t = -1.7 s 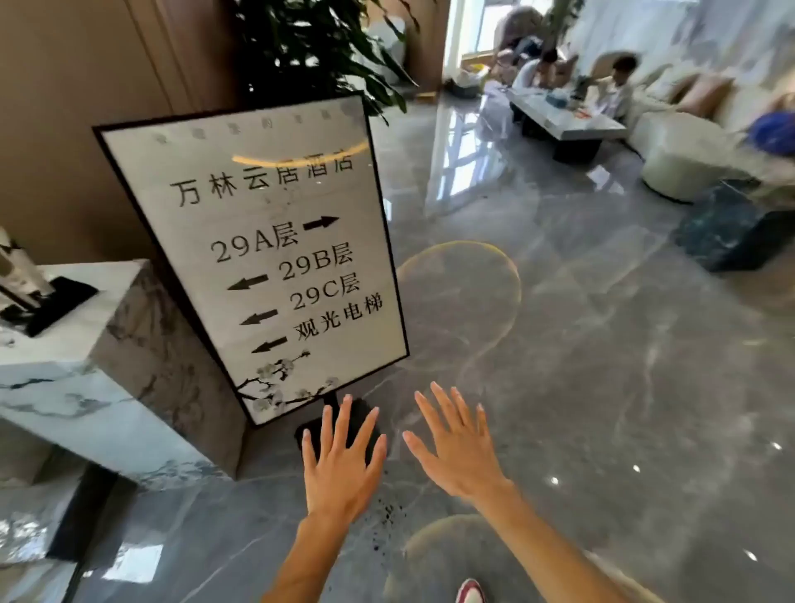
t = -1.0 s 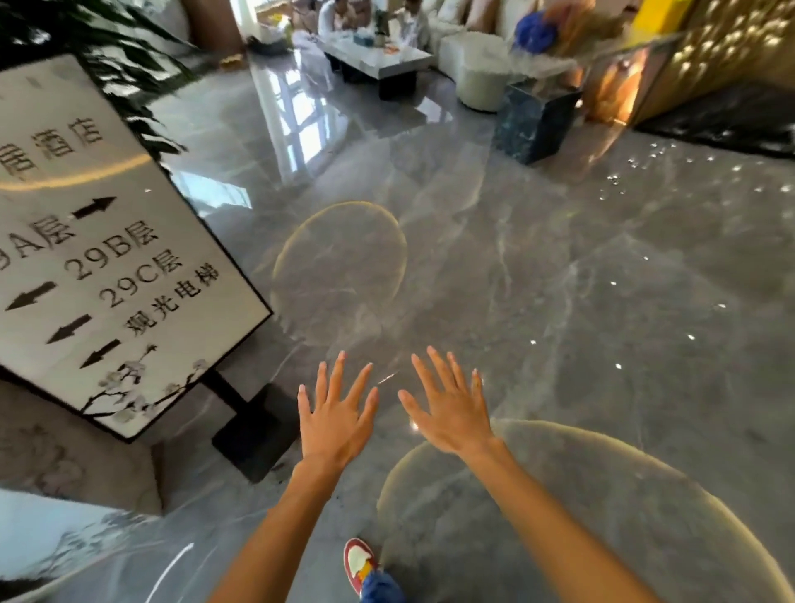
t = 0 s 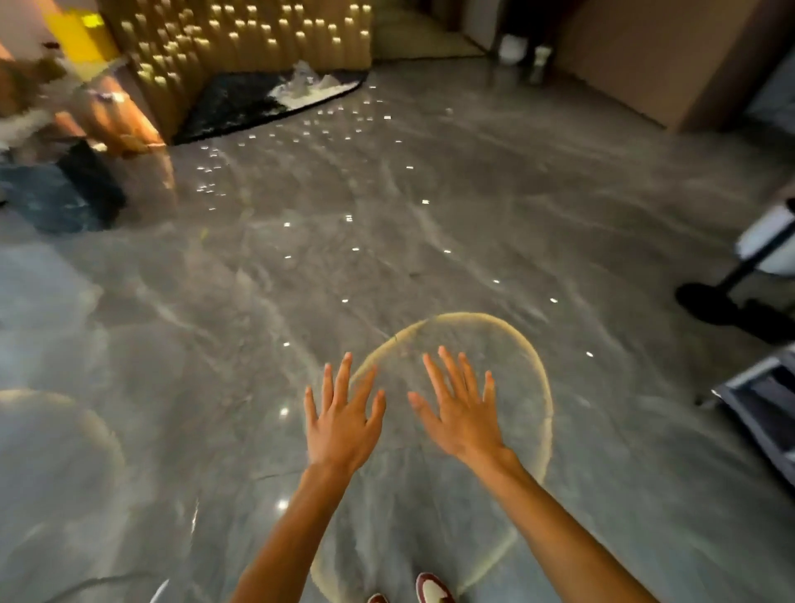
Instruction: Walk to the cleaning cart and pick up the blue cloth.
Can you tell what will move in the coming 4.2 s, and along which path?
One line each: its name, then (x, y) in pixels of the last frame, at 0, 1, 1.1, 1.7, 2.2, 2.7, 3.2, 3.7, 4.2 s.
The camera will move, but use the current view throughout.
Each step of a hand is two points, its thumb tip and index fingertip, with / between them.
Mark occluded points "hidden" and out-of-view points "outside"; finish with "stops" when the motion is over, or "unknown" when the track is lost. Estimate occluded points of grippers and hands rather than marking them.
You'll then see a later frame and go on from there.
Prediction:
left hand: (380, 393)/(371, 362) (758, 482)/(765, 446) outside outside outside outside outside outside outside
right hand: (414, 395)/(429, 352) outside outside outside outside outside outside outside outside

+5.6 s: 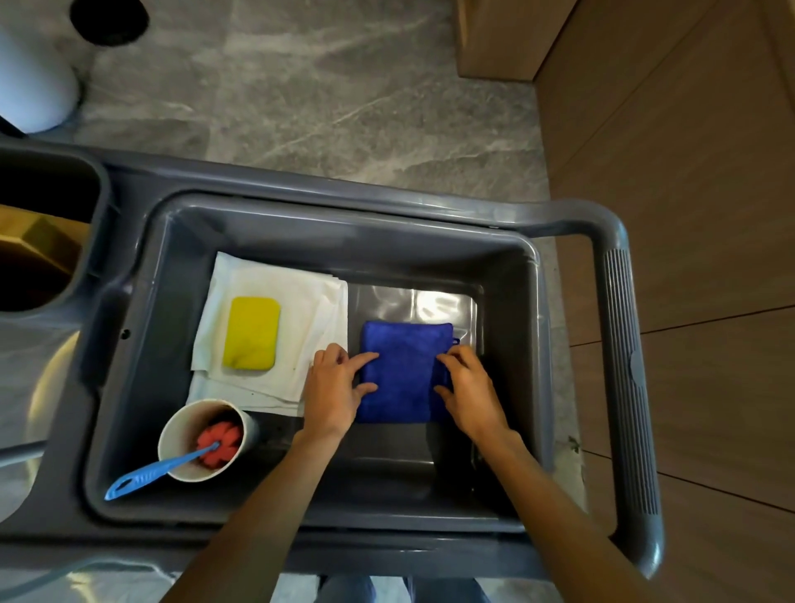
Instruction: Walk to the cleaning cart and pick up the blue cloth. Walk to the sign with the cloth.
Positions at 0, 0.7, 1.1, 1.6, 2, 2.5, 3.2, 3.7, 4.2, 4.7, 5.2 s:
blue cloth: (406, 372) (404, 358) (412, 343) (451, 210) outside outside hidden hidden hidden hidden hidden
left hand: (374, 382)/(370, 352) (372, 357)/(368, 348) (362, 332)/(361, 321) (354, 174)/(353, 157) outside outside unknown
right hand: (441, 384)/(440, 356) (451, 364)/(443, 353) (457, 339)/(453, 330) (527, 185)/(525, 183) outside outside outside unknown

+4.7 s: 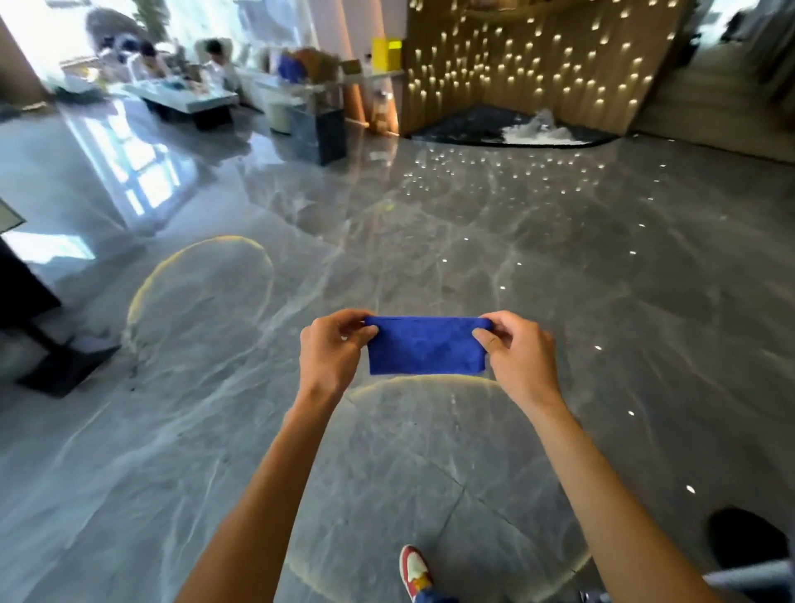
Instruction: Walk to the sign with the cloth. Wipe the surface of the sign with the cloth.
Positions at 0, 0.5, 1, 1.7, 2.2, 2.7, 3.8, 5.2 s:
blue cloth: (426, 344) (347, 282) (283, 276) (160, 252) (106, 244) (63, 212) outside outside
left hand: (369, 330)/(372, 320) (292, 282)/(296, 272) (229, 286)/(231, 275) (105, 263)/(106, 251) (52, 253)/(52, 245) (17, 219)/(14, 206) outside outside
right hand: (480, 334)/(476, 330) (385, 259)/(381, 256) (313, 249)/(309, 246) (190, 230)/(184, 226) (136, 222)/(132, 220) (91, 196)/(87, 195) outside outside

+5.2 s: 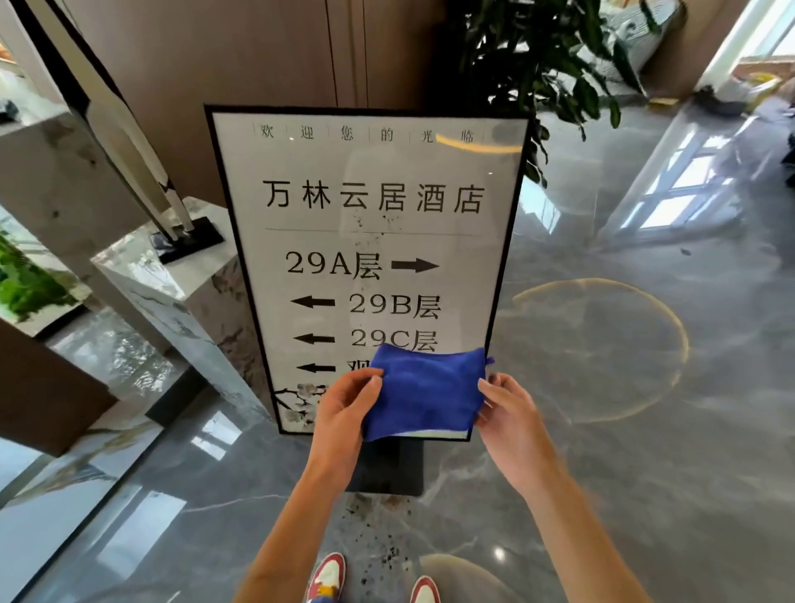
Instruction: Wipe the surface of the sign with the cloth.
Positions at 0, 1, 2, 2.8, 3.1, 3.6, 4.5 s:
blue cloth: (426, 392) (390, 393) (394, 377) (511, 309) (520, 288) (454, 254) (338, 259)
left hand: (382, 381)/(386, 375) (377, 361)/(396, 348) (356, 345)/(367, 332) (259, 266)/(240, 231) (265, 265)/(249, 235) (265, 272)/(247, 241) (268, 275)/(251, 243)
right hand: (476, 386)/(488, 391) (425, 396)/(374, 388) (417, 367)/(395, 357) (563, 304)/(530, 285) (543, 275)/(525, 268) (446, 257)/(472, 223) (316, 287)/(308, 248)

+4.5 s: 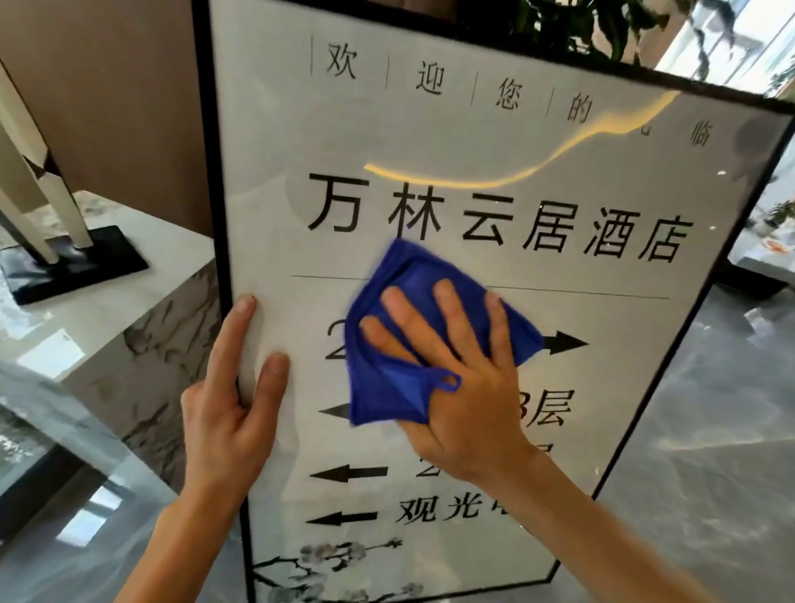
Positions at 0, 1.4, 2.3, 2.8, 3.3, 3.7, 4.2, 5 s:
blue cloth: (429, 333) (490, 314) (370, 285) (657, 264) (366, 481) (530, 427) (569, 409) (486, 485)
left hand: (283, 360)/(262, 299) (286, 359)/(262, 297) (272, 365)/(238, 300) (286, 364)/(260, 300) (278, 392)/(261, 340) (269, 417)/(252, 367) (262, 451)/(250, 406) (269, 464)/(256, 430)
right hand: (376, 382)/(376, 311) (454, 350)/(477, 273) (329, 329)/(327, 244) (621, 271)/(661, 203) (341, 504)/(333, 446) (501, 438)/(514, 382) (533, 416)/(571, 371) (459, 492)/(466, 444)

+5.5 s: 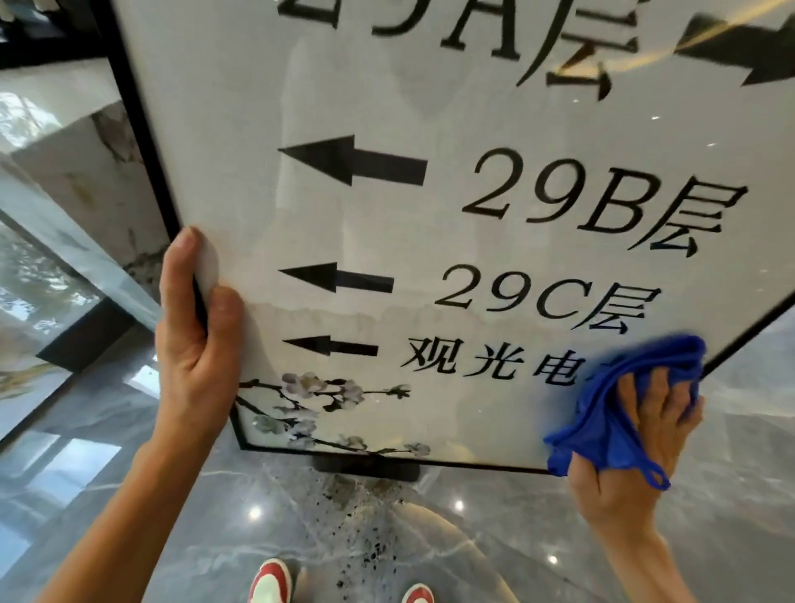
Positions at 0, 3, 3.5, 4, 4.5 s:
blue cloth: (624, 407) hidden hidden outside hidden
left hand: (218, 286)/(186, 227) outside outside outside outside

